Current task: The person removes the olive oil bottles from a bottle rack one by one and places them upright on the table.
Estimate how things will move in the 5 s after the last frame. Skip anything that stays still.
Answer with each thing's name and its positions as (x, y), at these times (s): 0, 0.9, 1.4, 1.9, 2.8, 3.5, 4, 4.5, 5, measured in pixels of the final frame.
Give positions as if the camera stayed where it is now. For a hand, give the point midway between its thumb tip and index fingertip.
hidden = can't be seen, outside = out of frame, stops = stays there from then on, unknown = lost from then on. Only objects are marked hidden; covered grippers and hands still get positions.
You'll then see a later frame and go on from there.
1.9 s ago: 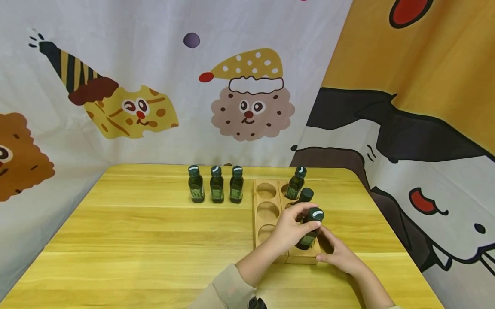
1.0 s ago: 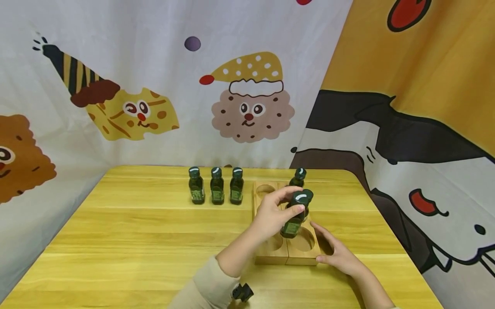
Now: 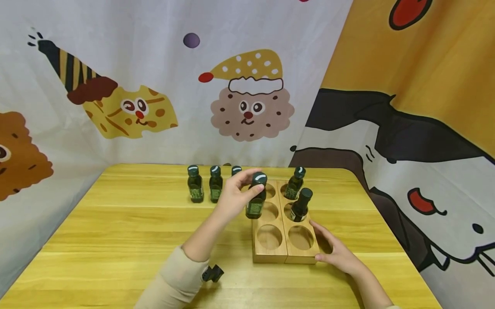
olive oil bottle with green label: (256, 197) (238, 198) (235, 201) (234, 204) stops
left hand: (265, 179) (243, 180) (241, 185) (240, 189) (239, 187) (263, 183) (292, 191) (303, 192) (306, 193)

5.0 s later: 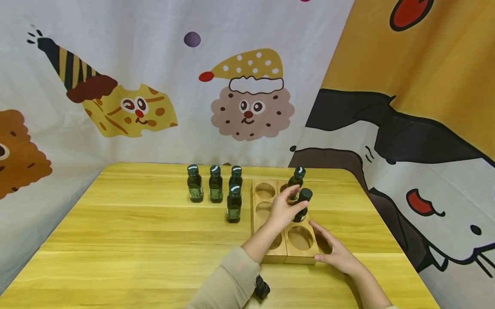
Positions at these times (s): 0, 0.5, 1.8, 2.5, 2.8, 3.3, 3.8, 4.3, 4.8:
olive oil bottle with white label: (301, 207) (301, 206) (304, 202) (297, 199) (288, 199) (268, 197) (249, 197) (232, 197) (218, 192)
left hand: (306, 194) (310, 194) (315, 188) (308, 181) (298, 180) (276, 178) (257, 177) (237, 173) (220, 170)

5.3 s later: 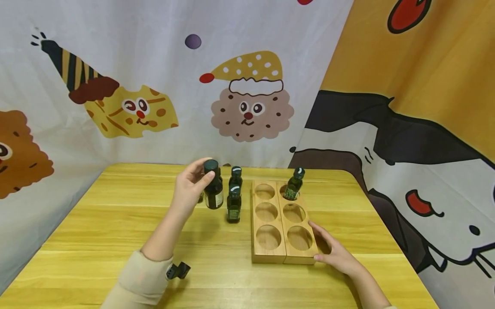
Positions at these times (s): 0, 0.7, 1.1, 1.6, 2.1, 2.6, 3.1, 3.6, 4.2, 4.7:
olive oil bottle with white label: (213, 186) (213, 189) (212, 194) (212, 201) (211, 203) stops
left hand: (214, 167) (213, 171) (213, 178) (214, 185) (214, 188) (214, 190) (215, 180) (236, 176) (270, 176) (289, 176)

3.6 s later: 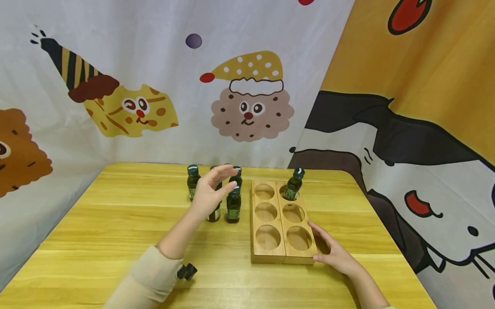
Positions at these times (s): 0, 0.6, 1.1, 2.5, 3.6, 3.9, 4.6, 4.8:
left hand: (236, 176) (270, 176) (289, 176) (300, 170) (304, 172) (302, 171) (301, 163) (302, 163)

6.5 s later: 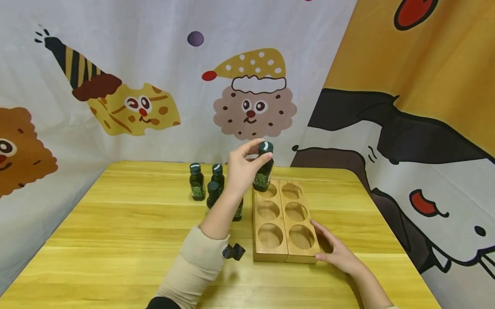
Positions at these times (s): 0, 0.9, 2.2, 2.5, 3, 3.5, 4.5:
olive oil bottle with green label: (264, 167) (224, 166) (189, 178) (188, 183) (191, 191) (191, 196) (193, 201)
left hand: (271, 148) (229, 145) (186, 156) (186, 163) (189, 172) (189, 178) (193, 184)

